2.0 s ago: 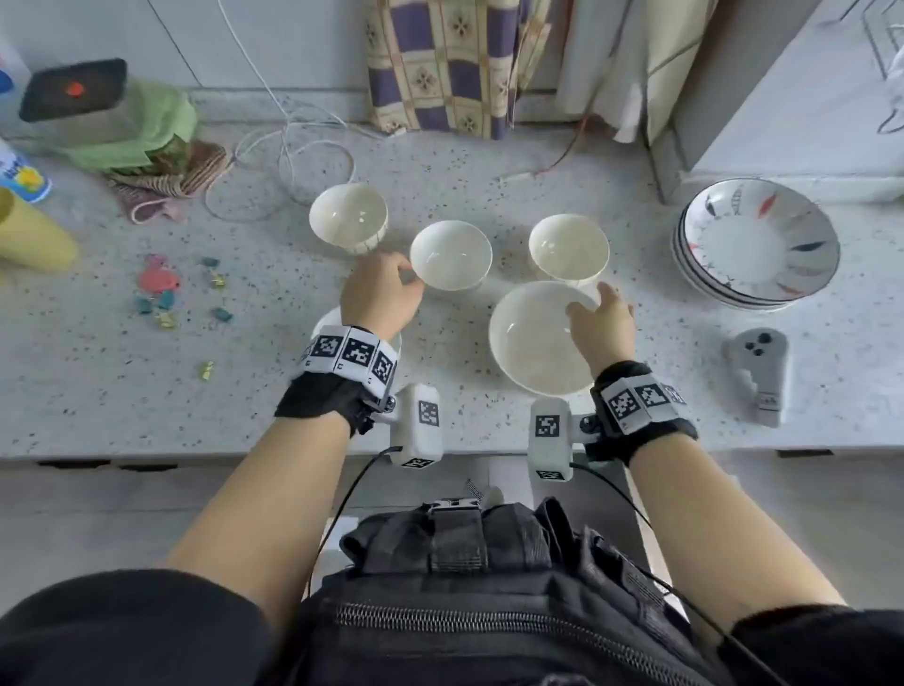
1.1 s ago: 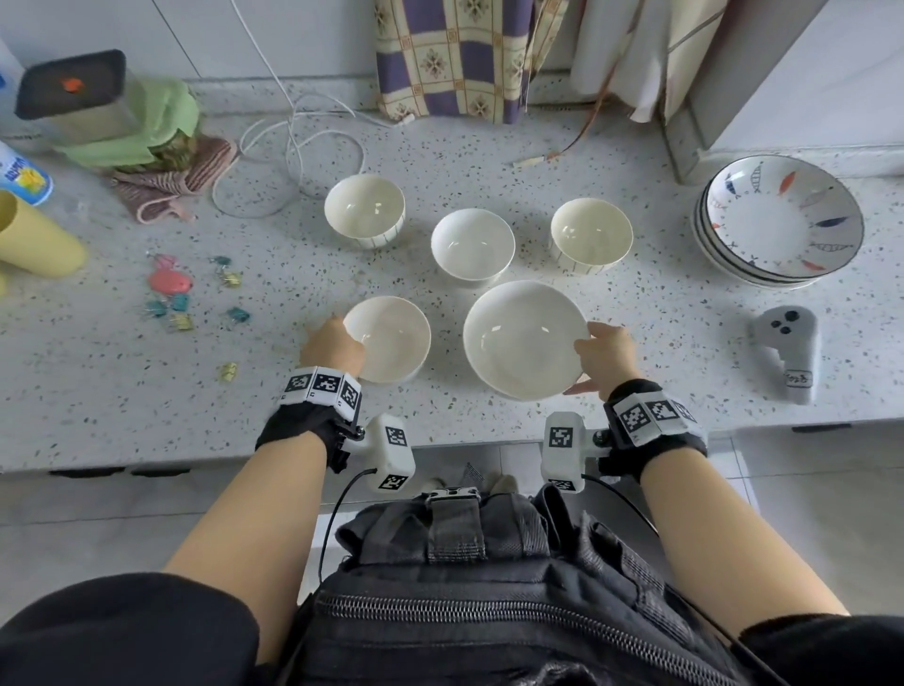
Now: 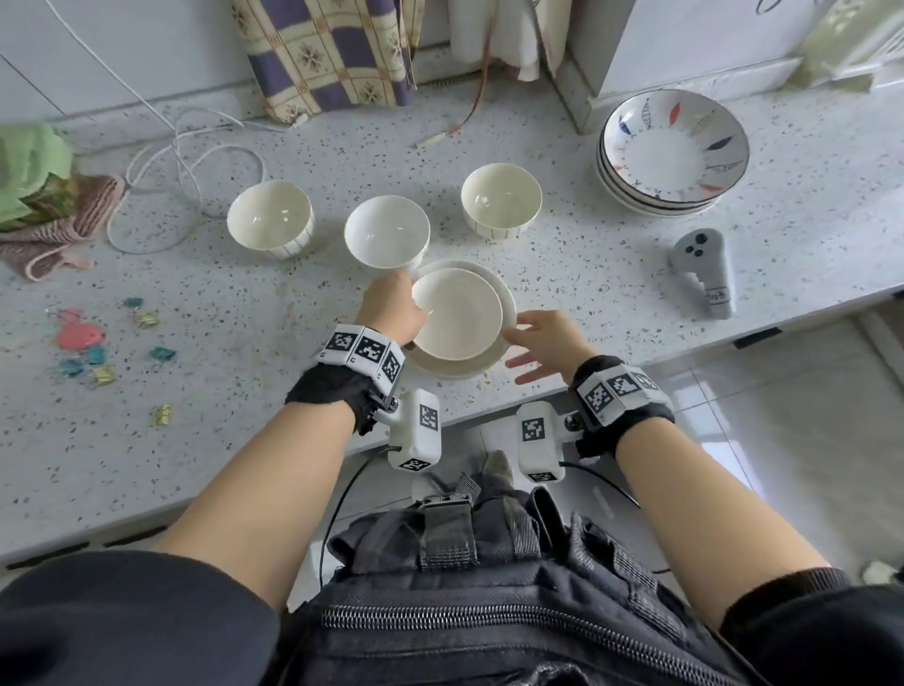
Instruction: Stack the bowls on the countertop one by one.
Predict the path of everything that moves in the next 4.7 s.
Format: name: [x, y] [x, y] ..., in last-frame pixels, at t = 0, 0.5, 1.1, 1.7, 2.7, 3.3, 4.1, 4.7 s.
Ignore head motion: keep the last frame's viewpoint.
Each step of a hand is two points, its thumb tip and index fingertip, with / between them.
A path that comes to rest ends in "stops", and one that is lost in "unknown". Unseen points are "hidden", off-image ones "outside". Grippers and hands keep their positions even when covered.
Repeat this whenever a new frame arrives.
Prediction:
large white bowl: [459, 322] [459, 322] [459, 322] [453, 324] [455, 334] [463, 329] [463, 326] [414, 282]
small white bowl: [387, 233] [387, 233] [387, 233] [386, 231] [444, 243] [458, 307] [457, 308] [407, 263]
left hand: [414, 305]/[410, 301] [420, 313]/[412, 300] [393, 255]/[391, 262] [368, 251]/[365, 282] [392, 267]/[405, 268] [407, 329]/[414, 324] [417, 305]/[398, 297] [320, 256]/[316, 267]
right hand: [501, 333]/[506, 323] [501, 332]/[503, 325] [502, 318]/[498, 304] [499, 301]/[487, 293] [489, 288]/[485, 302] [495, 297]/[488, 306] [495, 295]/[488, 311] [452, 261]/[440, 267]

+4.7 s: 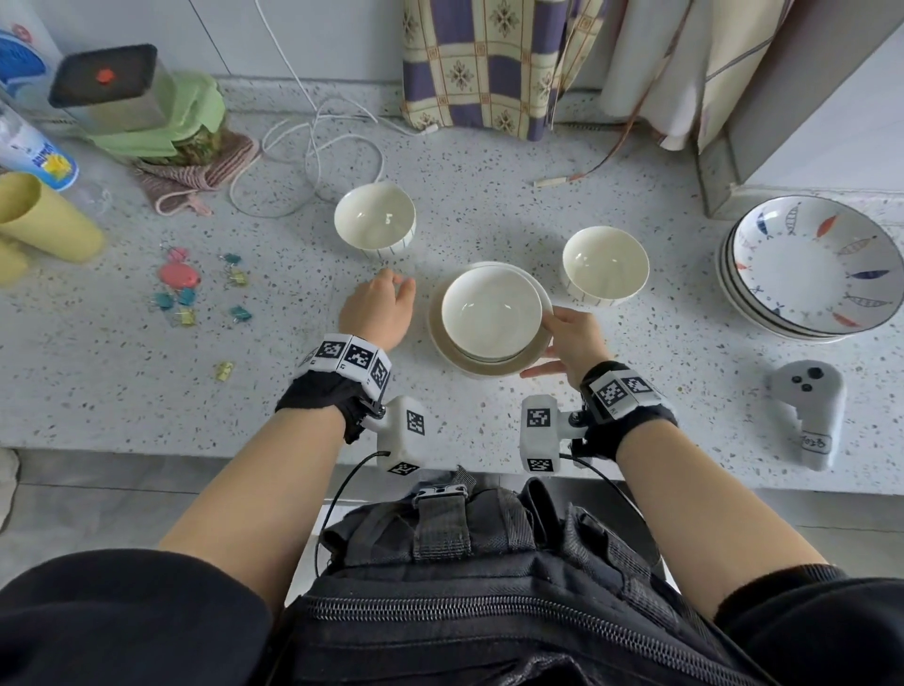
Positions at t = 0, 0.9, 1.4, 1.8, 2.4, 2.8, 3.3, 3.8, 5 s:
large white bowl: [490, 325] [472, 281] [469, 290] [475, 292] [477, 295] [476, 296] [474, 291] stops
small white bowl: [492, 311] [470, 262] [468, 289] stops
cream striped bowl: [376, 219] [374, 216] [448, 202] [463, 241] [468, 244] [469, 242] [464, 252] stops
cream striped bowl: [605, 266] [605, 266] [605, 266] [605, 266] [605, 266] [605, 266] [605, 266] [588, 212] [482, 250]
left hand: [410, 275]/[401, 281] [351, 241]/[349, 245] [409, 209]/[421, 216] [427, 241]/[437, 245] [431, 248]/[440, 237] [428, 248]/[439, 242] [406, 243]/[411, 246] [428, 258]/[431, 277] [433, 268]/[434, 293]
right hand: [535, 317]/[522, 319] [520, 272]/[508, 278] [516, 270]/[503, 274] [515, 270]/[503, 273] [517, 271]/[505, 272] [516, 265]/[509, 274] [604, 298]/[584, 309] [605, 255]/[583, 261] [529, 254]/[519, 262]

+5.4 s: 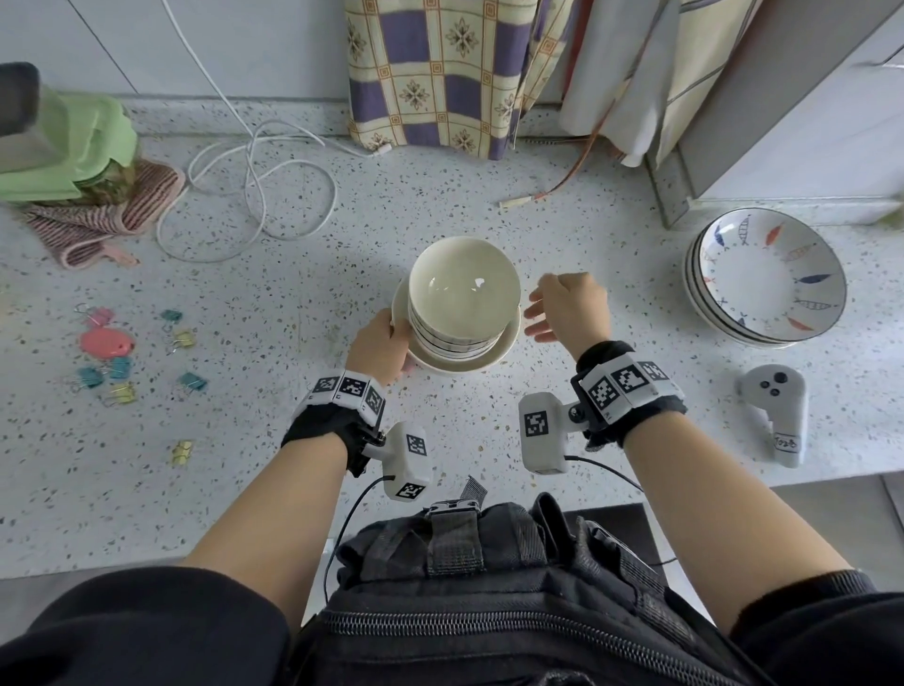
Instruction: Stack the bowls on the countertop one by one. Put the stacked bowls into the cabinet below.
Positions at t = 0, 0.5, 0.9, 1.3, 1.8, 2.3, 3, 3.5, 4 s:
large white bowl: [456, 331] [456, 332] [464, 362] [517, 468] [542, 602] [497, 612] [473, 462] [463, 425] [460, 423]
small white bowl: [458, 345] [456, 345] [465, 382] [533, 505] [561, 672] [506, 665] [476, 486] [465, 442] [461, 437]
cream striped bowl: [459, 332] [457, 331] [470, 380] [566, 553] outside outside [478, 511] [468, 465] [463, 460]
cream striped bowl: [465, 290] [467, 289] [475, 318] [531, 411] [571, 567] [515, 586] [482, 433] [470, 391] [463, 390]
left hand: [413, 307]/[412, 334] [409, 314]/[410, 316] [398, 333]/[411, 341] [448, 435]/[466, 449] [458, 555]/[466, 535] [406, 557]/[404, 518] [427, 524]/[413, 494] unknown
right hand: [546, 283]/[531, 305] [487, 354]/[478, 338] [506, 386]/[491, 373] [573, 493]/[549, 471] [602, 653]/[579, 633] [543, 657]/[522, 634] [494, 491]/[489, 469] [479, 440]/[478, 432] [472, 435]/[472, 426]

